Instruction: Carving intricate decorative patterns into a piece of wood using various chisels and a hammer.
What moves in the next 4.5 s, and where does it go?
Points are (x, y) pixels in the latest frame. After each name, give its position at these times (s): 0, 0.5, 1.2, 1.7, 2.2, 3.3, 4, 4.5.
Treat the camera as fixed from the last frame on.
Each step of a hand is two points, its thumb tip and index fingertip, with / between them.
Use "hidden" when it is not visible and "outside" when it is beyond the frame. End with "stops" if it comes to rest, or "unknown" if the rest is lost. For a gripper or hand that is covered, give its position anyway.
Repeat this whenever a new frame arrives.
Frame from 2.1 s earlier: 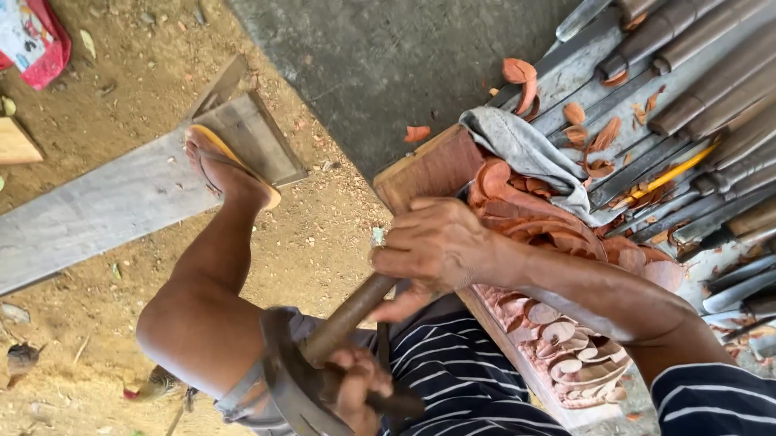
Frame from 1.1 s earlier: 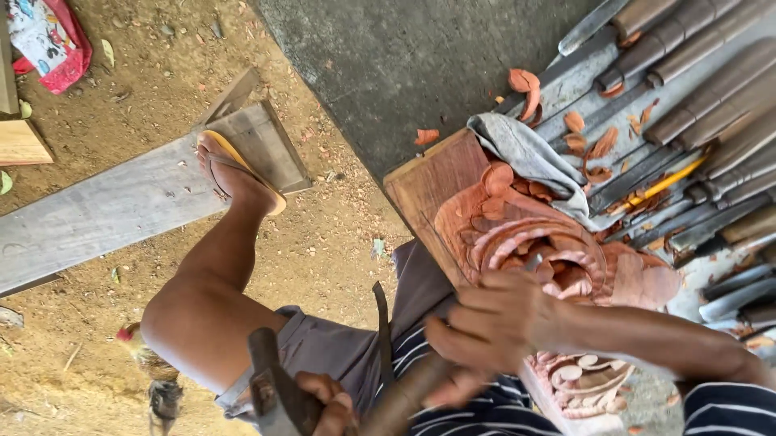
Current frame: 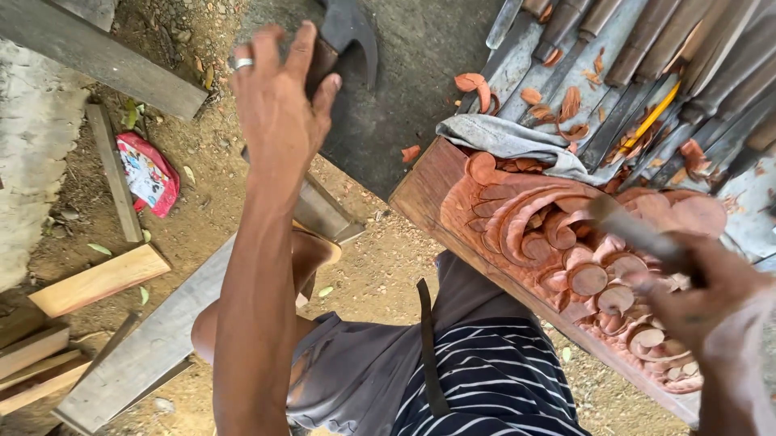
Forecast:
chisel with long dark wooden handle: (667, 251) (420, 296) (414, 279) (409, 279) (404, 274) (410, 277) (419, 272) (465, 277)
left hand: (338, 86)/(311, 41) (406, 345)/(397, 312) (385, 320)/(390, 303) (367, 311)/(370, 296) (342, 398)/(336, 387) (279, 389)/(292, 401) (365, 342)/(361, 352) (475, 352)/(444, 380)
right hand: (631, 268)/(659, 245) (434, 354)/(420, 304) (417, 317)/(418, 272) (408, 309)/(422, 263) (409, 300)/(421, 260) (421, 299)/(430, 256) (430, 296)/(441, 253) (477, 312)/(481, 268)

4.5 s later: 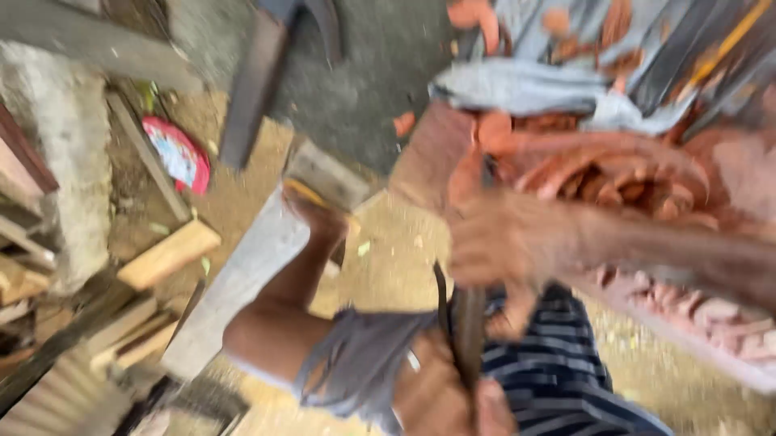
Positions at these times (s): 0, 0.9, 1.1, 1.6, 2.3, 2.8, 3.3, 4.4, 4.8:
chisel with long dark wooden handle: (473, 291) (430, 302) (434, 300) (425, 290) (425, 285) (421, 272) (412, 290) (420, 268) (420, 279)
left hand: (486, 386)/(457, 407) (420, 350)/(416, 324) (426, 349)/(425, 326) (410, 333)/(414, 316) (398, 327)/(400, 307) (394, 312)/(400, 296) (350, 357)/(351, 356) (401, 323)/(398, 299) (384, 353)/(378, 317)
right hand: (490, 332)/(491, 281) (453, 352)/(434, 293) (456, 349)/(438, 287) (429, 336)/(428, 276) (420, 325)/(425, 267) (410, 314)/(427, 252) (412, 325)/(432, 256) (432, 319)/(434, 257) (426, 323)/(435, 259)

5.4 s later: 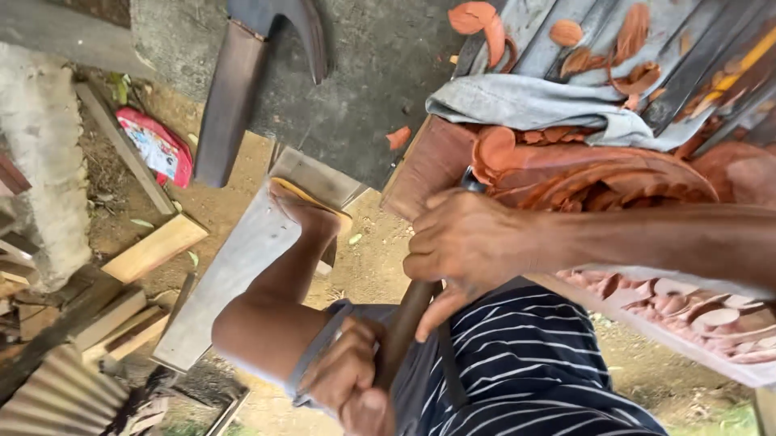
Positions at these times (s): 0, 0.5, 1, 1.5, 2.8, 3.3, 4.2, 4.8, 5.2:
chisel with long dark wooden handle: (422, 291) (425, 300) (435, 297) (453, 331) (425, 308) (433, 311) (424, 296) (418, 290) (428, 296)
left hand: (369, 405)/(355, 391) (372, 386)/(361, 393) (397, 392)/(382, 406) (445, 386)/(435, 346) (413, 339)/(416, 319) (417, 348)/(419, 327) (397, 329)/(397, 306) (394, 327)/(397, 307) (405, 338)/(405, 310)
right hand: (431, 351)/(439, 280) (443, 352)/(452, 275) (447, 362)/(454, 278) (463, 381)/(450, 313) (430, 343)/(420, 285) (431, 350)/(421, 289) (425, 350)/(419, 284) (398, 329)/(420, 272) (425, 354)/(431, 282)

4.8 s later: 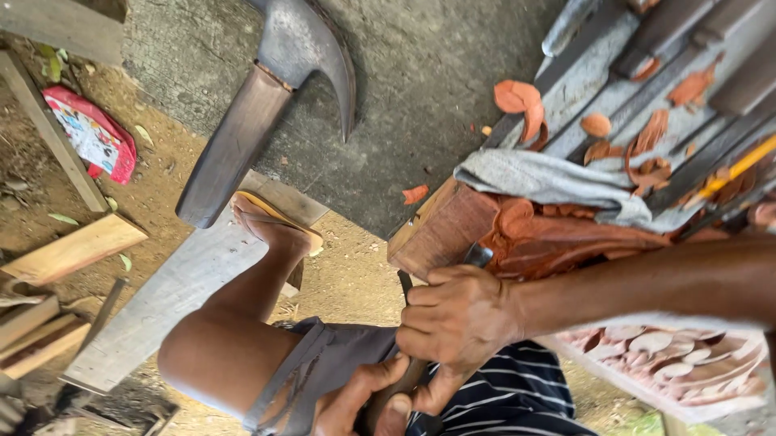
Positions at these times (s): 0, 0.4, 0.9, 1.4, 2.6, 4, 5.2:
chisel with long dark wooden handle: (424, 351) (435, 358) (434, 346) (425, 353) (442, 371) (447, 348) (432, 346)
left hand: (396, 387)/(397, 364) (410, 404)/(408, 370) (410, 388)/(406, 359) (367, 416)/(363, 388) outside (442, 395)/(439, 368) unknown
right hand: (408, 398)/(432, 337) (433, 422)/(443, 347) (428, 401)/(446, 336) (431, 416)/(450, 342) (448, 420)/(469, 338) (471, 419)/(464, 334) (442, 414)/(439, 341)

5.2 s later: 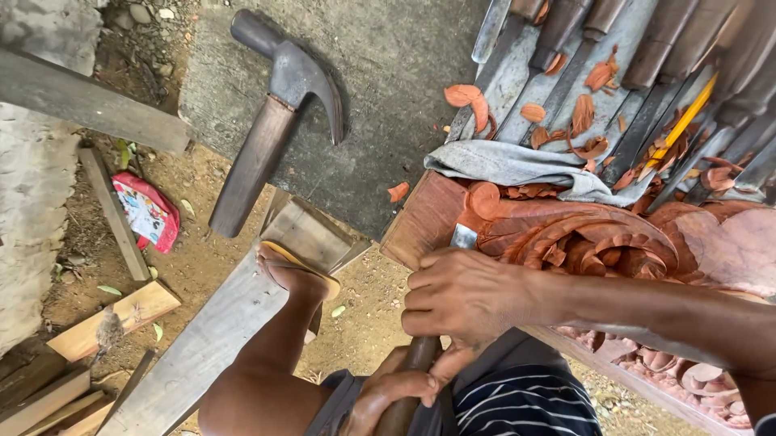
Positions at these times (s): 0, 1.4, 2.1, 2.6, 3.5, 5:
chisel with long dark wooden handle: (430, 333) (652, 330) (644, 329) (645, 328) (497, 402) (419, 349)
right hand: (443, 402)/(436, 328) (611, 351)/(657, 318) (604, 350)/(655, 318) (605, 342)/(657, 316) outside/(504, 380) (413, 403)/(424, 331)

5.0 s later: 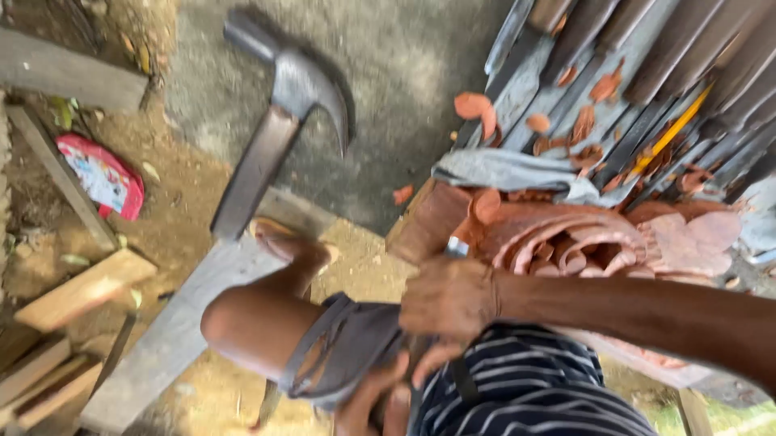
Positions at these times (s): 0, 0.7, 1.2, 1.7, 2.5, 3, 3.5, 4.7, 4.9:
claw hammer with brown handle: (278, 124) (278, 124) (278, 124) (278, 124) (278, 124) (278, 124) (278, 124) (255, 106) (307, 132)
chisel with long dark wooden handle: (424, 333) (423, 319) (422, 322) (462, 358) outside hidden hidden hidden hidden
chisel with brown wooden handle: (729, 83) (729, 83) (729, 83) (729, 83) (729, 83) (730, 81) (630, 125) (559, 293) (555, 275)
left hand: (401, 385)/(404, 364) (397, 368)/(398, 342) (399, 366)/(400, 339) (388, 349)/(400, 308) (515, 303)/(503, 271) (483, 299)/(499, 261) (470, 290)/(468, 267) (261, 141)/(271, 71) (314, 167)/(335, 96)
right hand: (425, 383)/(431, 322) (414, 367)/(434, 314) (411, 365)/(435, 312) (457, 385)/(485, 340) outside (646, 135)/(720, 112) (632, 189)/(617, 173) (532, 270)/(570, 267) (524, 251)/(548, 251)

